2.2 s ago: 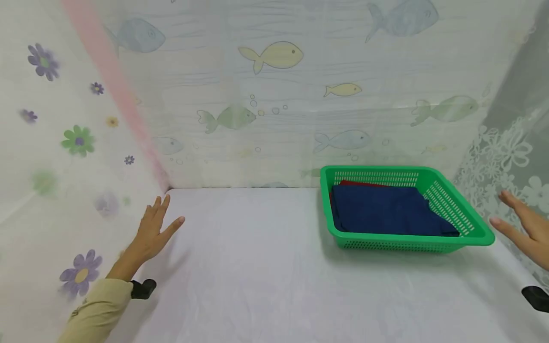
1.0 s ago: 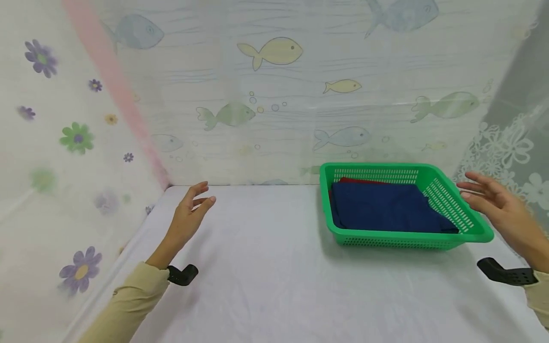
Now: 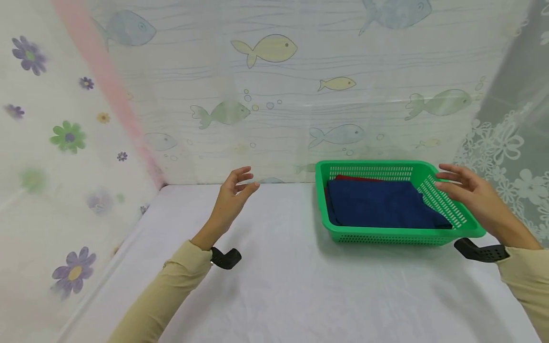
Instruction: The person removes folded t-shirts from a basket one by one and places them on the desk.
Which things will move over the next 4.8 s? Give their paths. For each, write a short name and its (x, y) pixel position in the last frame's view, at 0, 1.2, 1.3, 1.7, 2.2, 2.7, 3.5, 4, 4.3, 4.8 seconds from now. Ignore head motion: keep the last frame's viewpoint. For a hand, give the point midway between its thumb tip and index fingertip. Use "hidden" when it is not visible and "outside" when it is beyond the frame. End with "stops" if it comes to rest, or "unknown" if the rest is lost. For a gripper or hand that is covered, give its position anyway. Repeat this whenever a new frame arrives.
left hand: (253, 176) (311, 170) (316, 170) (330, 169) (345, 179) (348, 187) (344, 188) (347, 191) (350, 191) (352, 194)
right hand: (434, 175) (422, 175) (421, 175) (418, 178) (420, 184) (414, 188) (411, 194) (411, 196) stops

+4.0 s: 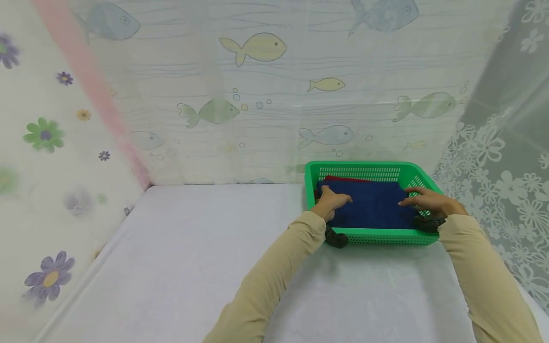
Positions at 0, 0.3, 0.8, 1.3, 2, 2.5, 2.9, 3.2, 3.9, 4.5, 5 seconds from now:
right hand: (399, 196) (395, 194) (395, 197) (393, 198) stops

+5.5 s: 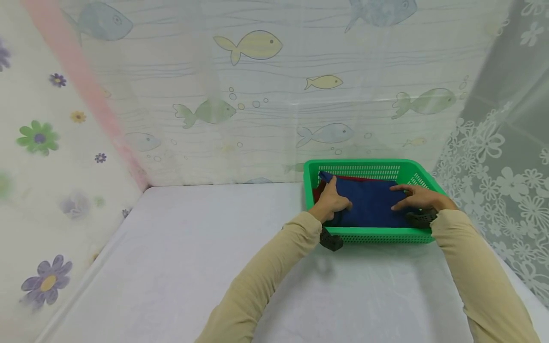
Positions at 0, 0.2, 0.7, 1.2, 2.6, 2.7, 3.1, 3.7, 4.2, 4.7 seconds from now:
folded navy blue t-shirt: (370, 203) (370, 203) (371, 200) (370, 196) (365, 189) (364, 188) (359, 185) (346, 180) (328, 179) (310, 182)
left hand: (340, 190) (341, 189) (339, 184) (335, 178) (322, 170) (321, 169) (315, 167) (300, 163) (283, 163) (265, 167)
right hand: (387, 199) (388, 198) (389, 190) (393, 182) (399, 168) (398, 167) (396, 165) (384, 163) (368, 161) (351, 163)

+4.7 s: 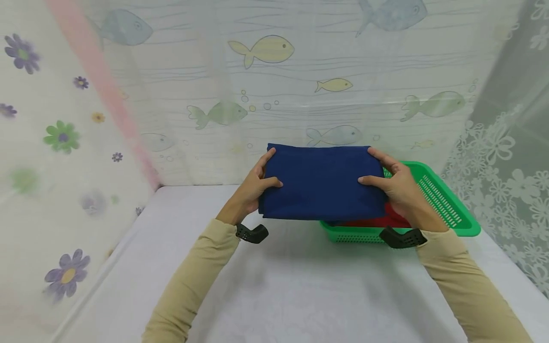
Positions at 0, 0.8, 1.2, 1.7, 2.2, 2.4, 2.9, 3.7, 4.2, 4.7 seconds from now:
folded navy blue t-shirt: (321, 182) (288, 188) (272, 195) (256, 198) (242, 204) (240, 206) (238, 207) (240, 214) stops
left hand: (277, 166) (248, 174) (234, 180) (221, 184) (208, 191) (206, 193) (207, 196) (210, 203) (209, 208) (210, 211)
right hand: (361, 164) (328, 171) (311, 177) (295, 182) (278, 191) (274, 194) (272, 196) (273, 203) stops

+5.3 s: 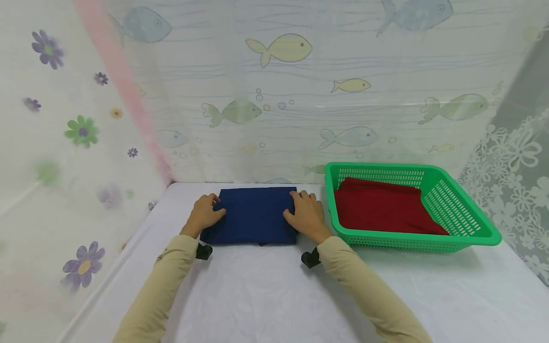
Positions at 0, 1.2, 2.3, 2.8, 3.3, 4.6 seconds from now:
left hand: (220, 205) (236, 186) (263, 170) (290, 170) (315, 170) (352, 179)
right hand: (286, 200) (295, 185) (346, 173) (375, 165) (397, 163) (416, 177)

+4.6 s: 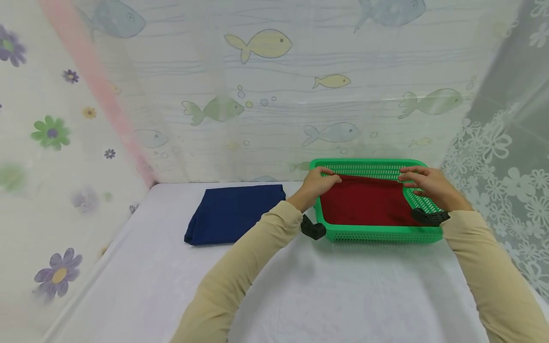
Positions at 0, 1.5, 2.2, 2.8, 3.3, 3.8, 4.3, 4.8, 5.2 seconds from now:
folded dark red t-shirt: (366, 202) (366, 202) (366, 202) (370, 201) (372, 201) (374, 202) (376, 201) (380, 197) (382, 193)
left hand: (335, 176) (337, 189) (338, 193) (347, 195) (346, 196) (347, 194) (348, 190) (348, 183) (347, 178)
right hand: (397, 172) (394, 195) (398, 200) (393, 202) (394, 201) (395, 194) (398, 189) (403, 182) (406, 177)

